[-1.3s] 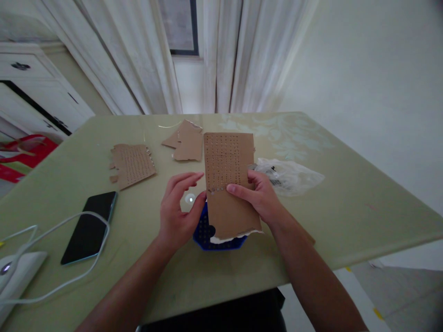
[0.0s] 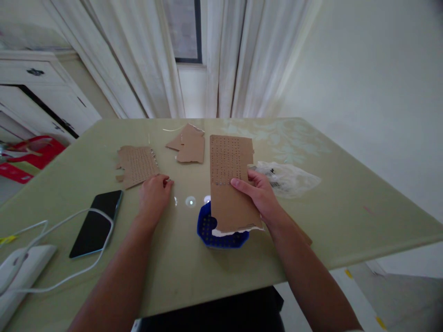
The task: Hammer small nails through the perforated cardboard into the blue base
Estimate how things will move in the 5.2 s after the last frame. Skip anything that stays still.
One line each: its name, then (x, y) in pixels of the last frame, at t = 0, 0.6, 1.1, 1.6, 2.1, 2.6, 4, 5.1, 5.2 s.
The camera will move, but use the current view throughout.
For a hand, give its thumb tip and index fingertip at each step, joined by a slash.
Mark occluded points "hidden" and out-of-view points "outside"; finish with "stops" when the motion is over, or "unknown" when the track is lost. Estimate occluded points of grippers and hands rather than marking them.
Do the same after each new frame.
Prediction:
large perforated cardboard sheet with a torn white edge: (233, 184) (231, 192) (227, 195) (226, 192) (224, 197) (224, 195) (231, 188) (230, 188) (228, 190)
small metal nail: (185, 189) (168, 184) (168, 184) (168, 184) (168, 184) (168, 184) hidden hidden hidden
small metal nail: hidden hidden hidden hidden (209, 196) (196, 201) hidden hidden hidden
left hand: (171, 181)/(171, 181) (210, 193)/(213, 192) (206, 193)/(212, 195) (207, 198)/(215, 196) (205, 203)/(210, 204) (192, 200)/(194, 207) (188, 175)/(190, 172) (204, 192)/(208, 177) (210, 197)/(215, 191)
right hand: (230, 181)/(230, 177) (230, 188)/(226, 182) (225, 192)/(223, 184) (223, 193)/(222, 185) (222, 192)/(218, 188) (221, 193)/(219, 187) (228, 184)/(227, 181) (228, 185)/(226, 182) (225, 189)/(223, 184)

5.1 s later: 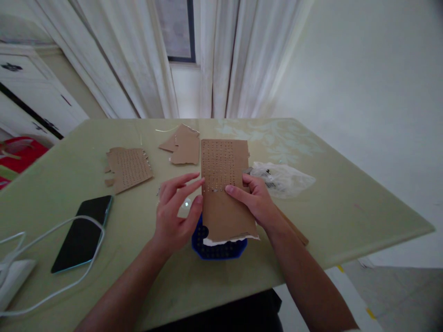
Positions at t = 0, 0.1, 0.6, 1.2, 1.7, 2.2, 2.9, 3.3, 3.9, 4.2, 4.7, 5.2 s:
large perforated cardboard sheet with a torn white edge: (227, 191) (225, 193) (225, 191) (228, 187) (228, 190) (225, 198) (226, 191) (220, 196) (226, 188) (227, 188) (226, 194) (219, 204)
small metal nail: hidden (212, 195) (189, 189) (159, 188) hidden hidden hidden hidden hidden hidden hidden hidden
small metal nail: hidden hidden hidden hidden hidden hidden (215, 191) (212, 198) (156, 189) (156, 190) hidden hidden
left hand: (200, 196)/(204, 180) (207, 201)/(212, 194) (182, 189)/(185, 187) (156, 184)/(157, 186) (198, 190)/(203, 185) (204, 198)/(208, 199) (198, 191)/(202, 179) (205, 201)/(213, 202) (151, 184)/(151, 187) (154, 187)/(155, 190) (198, 191)/(202, 186) (206, 203)/(215, 194)
right hand: (225, 188)/(223, 184) (222, 192)/(220, 187) (222, 189)/(221, 186) (225, 185)/(224, 183) (226, 188)/(224, 183) (226, 194)/(222, 187) (225, 188)/(221, 185) (220, 196)/(215, 192) (227, 187)/(223, 186) (227, 186)/(225, 185) (228, 190)/(223, 186) (221, 201)/(216, 193)

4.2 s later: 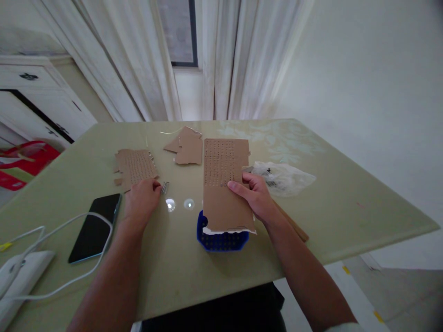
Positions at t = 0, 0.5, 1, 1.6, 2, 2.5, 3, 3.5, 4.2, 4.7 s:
large perforated cardboard sheet with a torn white edge: (228, 185) (228, 191) (221, 200) (220, 193) (220, 193) (224, 187) (225, 186) (224, 199) (220, 194) (217, 195)
small metal nail: hidden hidden hidden (216, 194) (215, 201) (159, 188) hidden hidden hidden hidden
small metal nail: hidden hidden hidden hidden hidden hidden hidden hidden (216, 195) (206, 202)
left hand: (159, 186)/(160, 189) (201, 188)/(205, 183) (209, 199)/(217, 190) (210, 196)/(213, 189) (208, 202)/(216, 204) (160, 182)/(160, 187) (164, 179)/(167, 179) (211, 198)/(217, 193) (208, 194)/(213, 186) (199, 199)/(204, 200)
right hand: (228, 183)/(226, 182) (229, 186)/(224, 184) (223, 196)/(218, 189) (221, 192)/(216, 188) (219, 194)/(216, 192) (225, 184)/(222, 185) (226, 184)/(223, 183) (229, 193)/(221, 187) (223, 192)/(215, 188) (218, 196)/(214, 193)

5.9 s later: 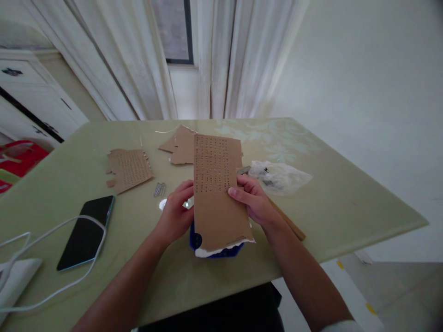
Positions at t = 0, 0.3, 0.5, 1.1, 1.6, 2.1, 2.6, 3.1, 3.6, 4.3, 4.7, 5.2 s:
large perforated cardboard sheet with a torn white edge: (220, 193) (217, 203) (216, 206) (216, 205) (217, 202) (214, 206) (212, 209) (213, 198) (212, 201) (214, 195) (215, 194) (213, 208)
small metal nail: hidden hidden hidden hidden hidden hidden hidden (218, 196) (215, 200) hidden hidden (168, 189)
left hand: (207, 200)/(211, 200) (213, 203)/(212, 203) (215, 206)/(214, 207) (219, 211)/(217, 203) (217, 211)/(219, 200) (216, 207)/(214, 208) (212, 208)/(209, 210) (203, 190)/(197, 177) (210, 200)/(216, 201) (170, 184)/(169, 185) (178, 180)/(179, 179) (208, 201)/(213, 205)
right hand: (229, 192)/(220, 184) (230, 195)/(216, 190) (229, 198)/(216, 191) (225, 200)/(213, 192) (226, 199)/(213, 192) (226, 203)/(213, 198) (225, 206)/(214, 202) (222, 197)/(214, 191) (216, 201)/(215, 202) (222, 193)/(216, 191) (223, 192)/(217, 189) (226, 198)/(213, 196)

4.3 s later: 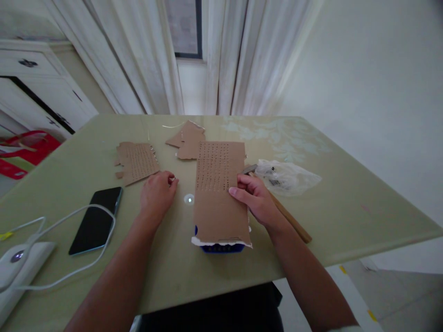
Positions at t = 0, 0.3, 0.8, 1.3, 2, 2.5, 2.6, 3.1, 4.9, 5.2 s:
large perforated cardboard sheet with a torn white edge: (221, 192) (222, 191) (220, 205) (211, 208) (214, 198) (223, 188) (228, 185) (231, 195) (226, 216) (226, 215)
small metal nail: hidden hidden hidden hidden (220, 197) (168, 162) (161, 170) (161, 182) hidden hidden
left hand: (176, 179)/(175, 180) (184, 175)/(185, 174) (215, 197)/(220, 202) (211, 201)/(217, 200) (215, 196)/(222, 198) (167, 166)/(169, 163) (161, 169)/(159, 169) (160, 179)/(159, 180) unknown
right hand: (229, 190)/(223, 188) (230, 190)/(223, 186) (233, 195)/(220, 192) (225, 200)/(222, 201) (221, 200)/(220, 188) (232, 185)/(231, 173) (236, 181)/(236, 171) (233, 188)/(231, 175) (231, 210)/(225, 200) (229, 207)/(223, 200)

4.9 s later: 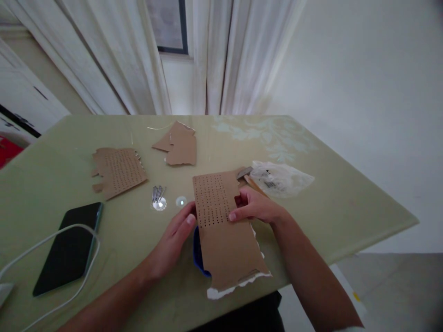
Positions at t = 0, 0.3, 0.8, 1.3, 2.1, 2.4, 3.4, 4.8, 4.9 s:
small metal nail: hidden hidden hidden hidden (164, 190) (168, 185) (196, 220) hidden hidden

